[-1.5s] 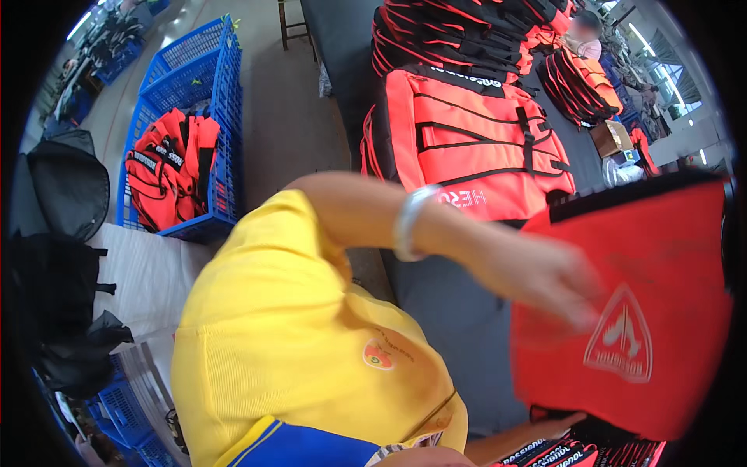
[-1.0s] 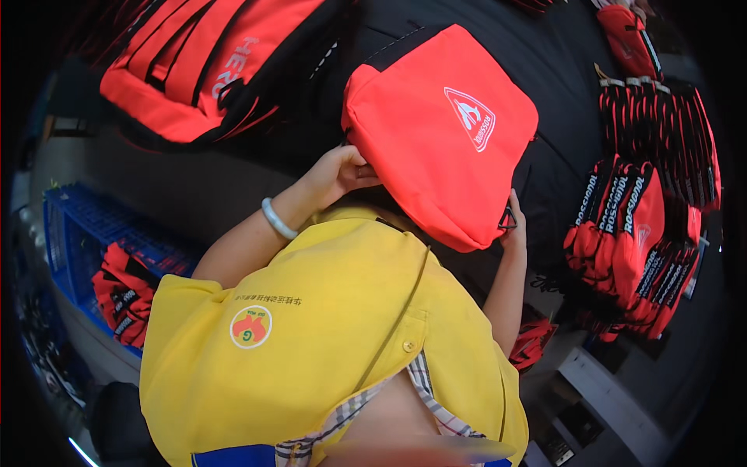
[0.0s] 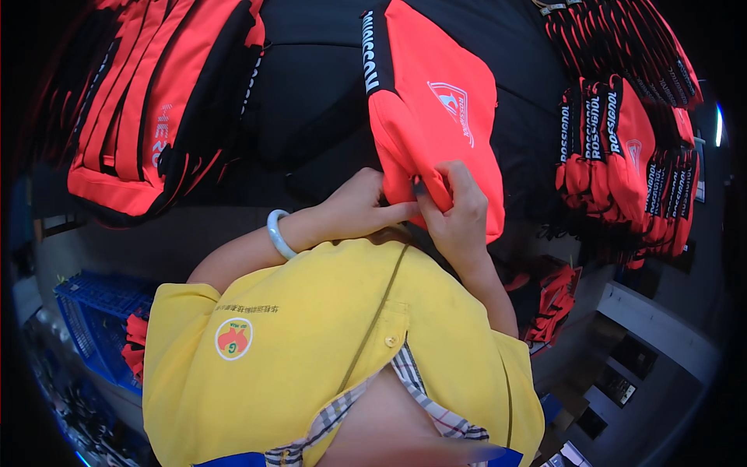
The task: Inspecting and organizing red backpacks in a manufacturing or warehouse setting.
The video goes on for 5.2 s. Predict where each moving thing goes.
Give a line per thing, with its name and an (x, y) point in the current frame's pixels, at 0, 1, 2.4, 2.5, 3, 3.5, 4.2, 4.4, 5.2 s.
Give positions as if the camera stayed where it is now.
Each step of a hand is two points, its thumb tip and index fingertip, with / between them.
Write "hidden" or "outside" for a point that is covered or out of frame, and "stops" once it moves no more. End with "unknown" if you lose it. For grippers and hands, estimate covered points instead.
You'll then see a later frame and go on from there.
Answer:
red and black Rossignol backpack: (434, 117) (442, 118) (421, 130) (414, 124) (381, 123) (449, 105) (443, 21) (430, 16) (427, 24)
left hand: (417, 211)/(407, 210) (335, 165)/(324, 174) (347, 132)/(371, 134) (350, 134)/(378, 136) (240, 133)/(258, 128) (273, 144)/(272, 122) outside outside (272, 10)/outside
right hand: (418, 188)/(438, 175) (533, 147)/(542, 117) (483, 206)/(466, 194) (481, 198)/(464, 186) (475, 184)/(444, 159) (585, 147)/(567, 116) (572, 76)/(545, 85) (577, 77)/(550, 72) (579, 100)/(558, 80)

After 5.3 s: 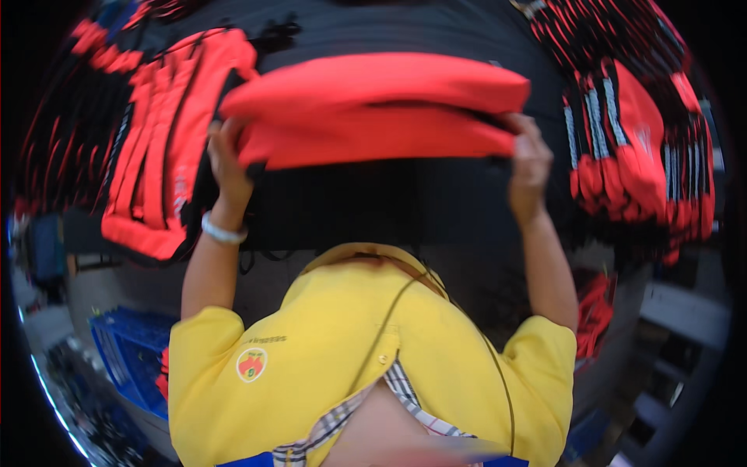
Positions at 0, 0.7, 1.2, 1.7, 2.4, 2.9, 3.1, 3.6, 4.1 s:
red and black Rossignol backpack: (376, 111) (364, 159) (364, 160) (353, 138) (350, 140) (372, 149) (401, 140) (309, 154) (335, 142)
left hand: (243, 139)/(232, 112) (325, 195)/(312, 166) (318, 198)/(315, 176) (439, 119)/(418, 105) (428, 107)/(417, 108) (421, 93)/(412, 88) (383, 87)/(368, 79) (205, 110)/(226, 82) (270, 167)/(280, 140)
right hand: (514, 139)/(499, 119) (435, 183)/(441, 182) (454, 182)/(450, 183) (419, 172)/(420, 173) (425, 115)/(428, 120) (441, 193)/(442, 197) (440, 145)/(434, 128) (364, 246)/(343, 228) (381, 110)/(405, 83)

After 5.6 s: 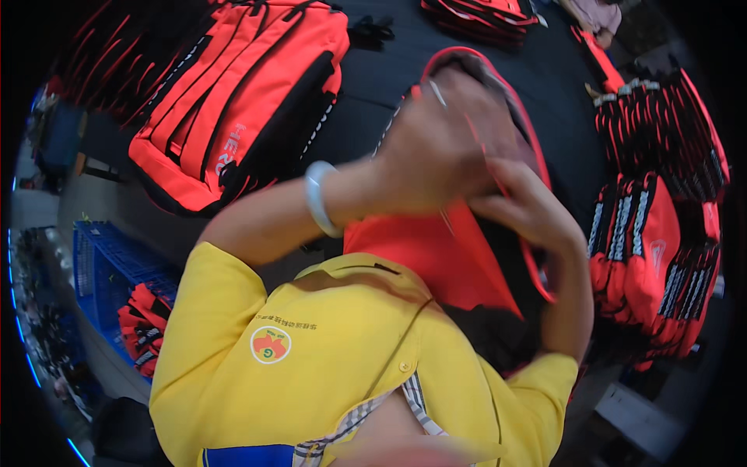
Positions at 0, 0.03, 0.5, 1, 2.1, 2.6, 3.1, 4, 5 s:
red and black Rossignol backpack: (461, 216) (456, 200) (522, 235) (520, 192) (421, 195) (436, 215) (440, 215) (436, 221) (554, 76)
left hand: (500, 172)/(498, 155) (491, 119)/(484, 105) (526, 193)/(544, 193) (458, 26)/(463, 54) (364, 125)/(385, 98) (370, 195)/(406, 150) (370, 192)/(405, 150) (409, 143)/(434, 130) (620, 236)/(637, 185)
right hand: (475, 204)/(464, 179) (490, 222)/(474, 194) (603, 240)/(601, 234) (652, 176)/(645, 200) (403, 258)/(408, 248) (388, 214)/(397, 205) (386, 234)/(396, 232) (510, 154)/(517, 152) (672, 122)/(662, 121)

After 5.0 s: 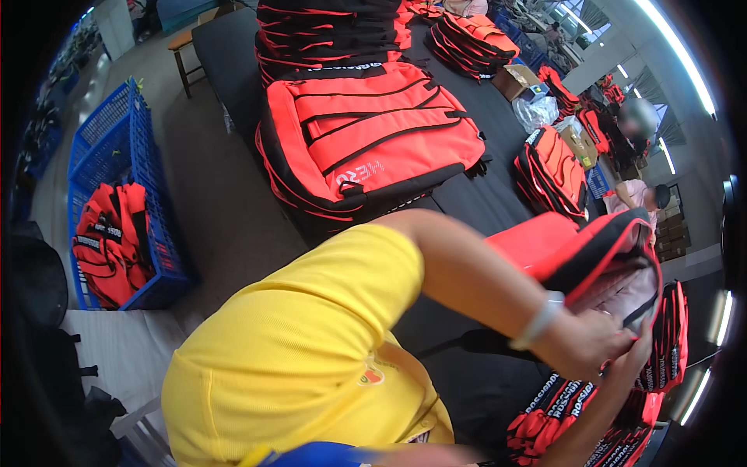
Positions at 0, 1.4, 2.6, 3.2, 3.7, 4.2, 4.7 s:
red and black Rossignol backpack: (584, 269) (486, 370) (484, 353) (505, 334) (490, 308) (524, 324) (550, 315)
left hand: (585, 369)/(606, 342) (519, 336)/(493, 355) (454, 401)/(452, 385) (471, 256)/(470, 247) (489, 159)/(491, 163) (532, 158)/(526, 162) (522, 269)/(541, 259)
right hand: (644, 318)/(637, 317) (484, 414)/(492, 401) (478, 401)/(482, 402) (532, 385)/(523, 390) (526, 379)/(517, 377) (560, 370)/(552, 361) (604, 369)/(613, 353)

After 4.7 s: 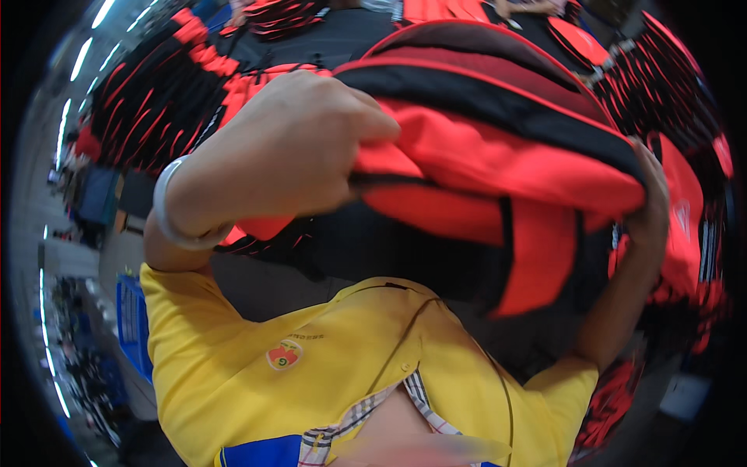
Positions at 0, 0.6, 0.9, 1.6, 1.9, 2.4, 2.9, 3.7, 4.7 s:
red and black Rossignol backpack: (479, 158) (379, 216) (364, 238) (361, 235) (350, 237) (350, 244) (346, 239) (339, 226) (342, 247)
left hand: (359, 159)/(370, 129) (375, 164)/(374, 160) (360, 186)/(349, 185) (363, 182)/(371, 175) (365, 184)/(380, 184) (373, 183)/(396, 182) (338, 157)/(331, 149) (294, 202)/(314, 174) (317, 218)/(339, 188)
right hand: (633, 157)/(628, 130) (406, 209)/(407, 174) (382, 256)/(386, 232) (395, 283)/(396, 272) (357, 242)/(379, 238) (351, 224)/(350, 208) (444, 311)/(425, 316) (536, 293)/(532, 281) (356, 218)/(366, 198)

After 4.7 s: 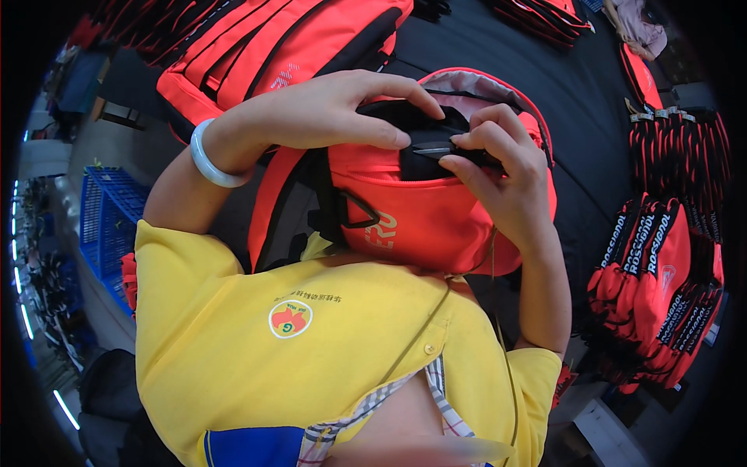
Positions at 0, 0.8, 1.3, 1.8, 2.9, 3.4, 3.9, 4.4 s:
red and black Rossignol backpack: (420, 193) (423, 183) (425, 166) (498, 167) (512, 192) (541, 118) (534, 165) (483, 196)
left hand: (404, 146)/(432, 114) (420, 85)/(416, 107) (389, 73)/(391, 88) (539, 175)/(562, 140) (508, 200)/(526, 197) (579, 154)/(601, 121) (592, 190)/(609, 175) (499, 247)/(509, 237)
right hand: (445, 161)/(468, 143) (540, 181)/(557, 184) (517, 217)/(542, 192) (710, 253)/(725, 245) (583, 89)/(591, 94) (689, 143)/(708, 139) unknown

